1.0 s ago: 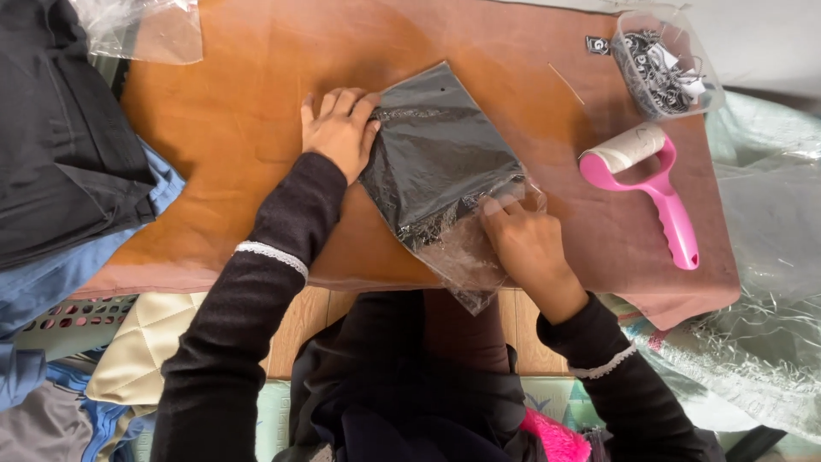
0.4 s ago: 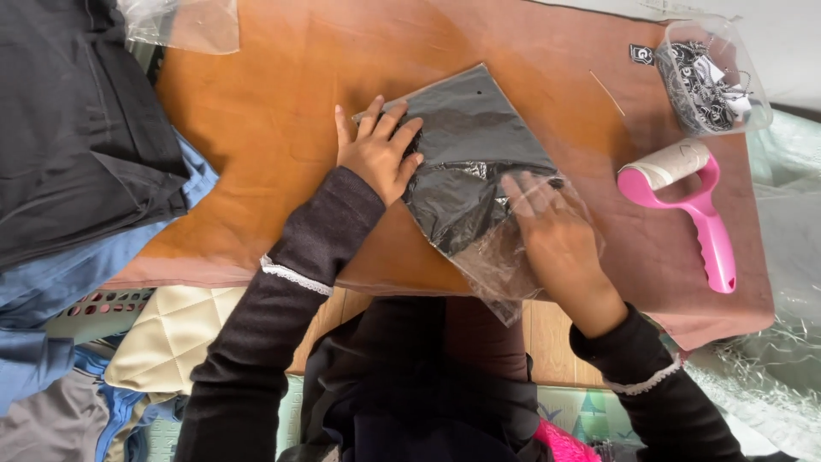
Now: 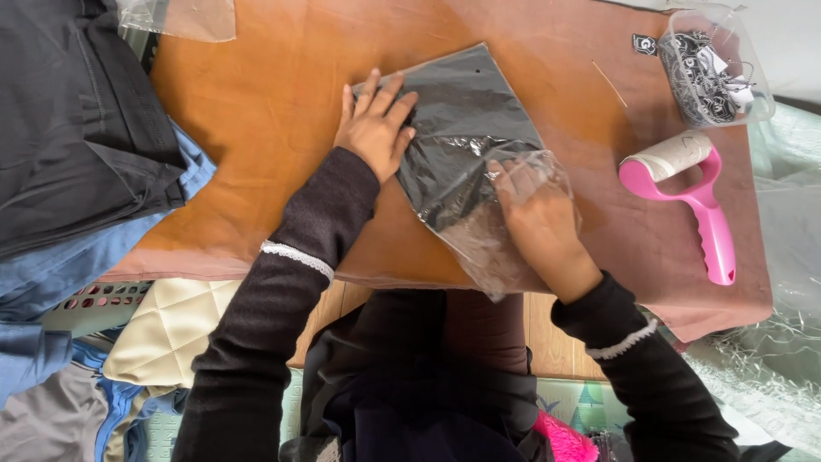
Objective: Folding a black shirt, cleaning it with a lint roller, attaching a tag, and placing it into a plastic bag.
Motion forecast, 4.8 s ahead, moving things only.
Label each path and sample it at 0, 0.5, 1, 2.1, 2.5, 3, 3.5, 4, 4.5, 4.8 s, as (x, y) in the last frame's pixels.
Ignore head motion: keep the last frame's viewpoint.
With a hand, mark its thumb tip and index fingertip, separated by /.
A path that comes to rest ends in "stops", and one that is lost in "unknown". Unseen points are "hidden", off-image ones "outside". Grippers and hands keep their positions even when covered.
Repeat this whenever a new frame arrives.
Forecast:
folded black shirt in clear plastic bag: (452, 136) (475, 167) (469, 160) (447, 130) (449, 158) (456, 161) (453, 151) (454, 153) (448, 154) (459, 198)
left hand: (405, 130)/(410, 94) (442, 160)/(432, 107) (440, 185)/(435, 92) (423, 276)/(440, 179) (391, 298)/(409, 267) (393, 218)/(396, 218) (381, 183)/(378, 183) (449, 224)/(454, 180) (448, 237)/(448, 173) (405, 309)/(417, 239)
right hand: (505, 197)/(496, 159) (529, 262)/(511, 218) (568, 354)/(565, 317) (491, 223)/(483, 161) (518, 316)/(517, 263) (545, 227)/(538, 221) (529, 183)/(532, 182) (531, 186)/(546, 162) (459, 215)/(461, 164) (469, 310)/(468, 223)

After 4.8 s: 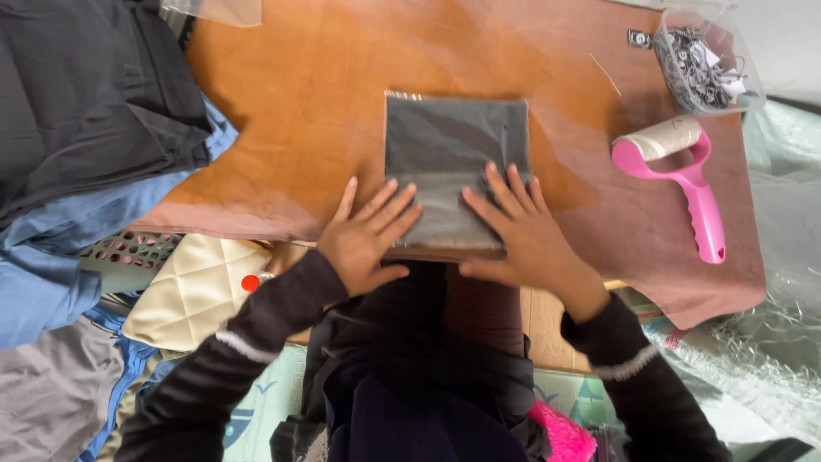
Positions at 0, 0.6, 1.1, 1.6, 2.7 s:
folded black shirt in clear plastic bag: (457, 171) (445, 176) (408, 133) (378, 130) (386, 131)
left hand: (406, 273)/(419, 207) (393, 216)/(399, 194) (315, 33)/(309, 40) (318, 78)/(283, 36) (360, 107)/(338, 49)
right hand: (465, 275)/(464, 194) (525, 234)/(512, 214) (496, 50)/outside (394, 75)/(397, 25) (397, 121)/(390, 87)

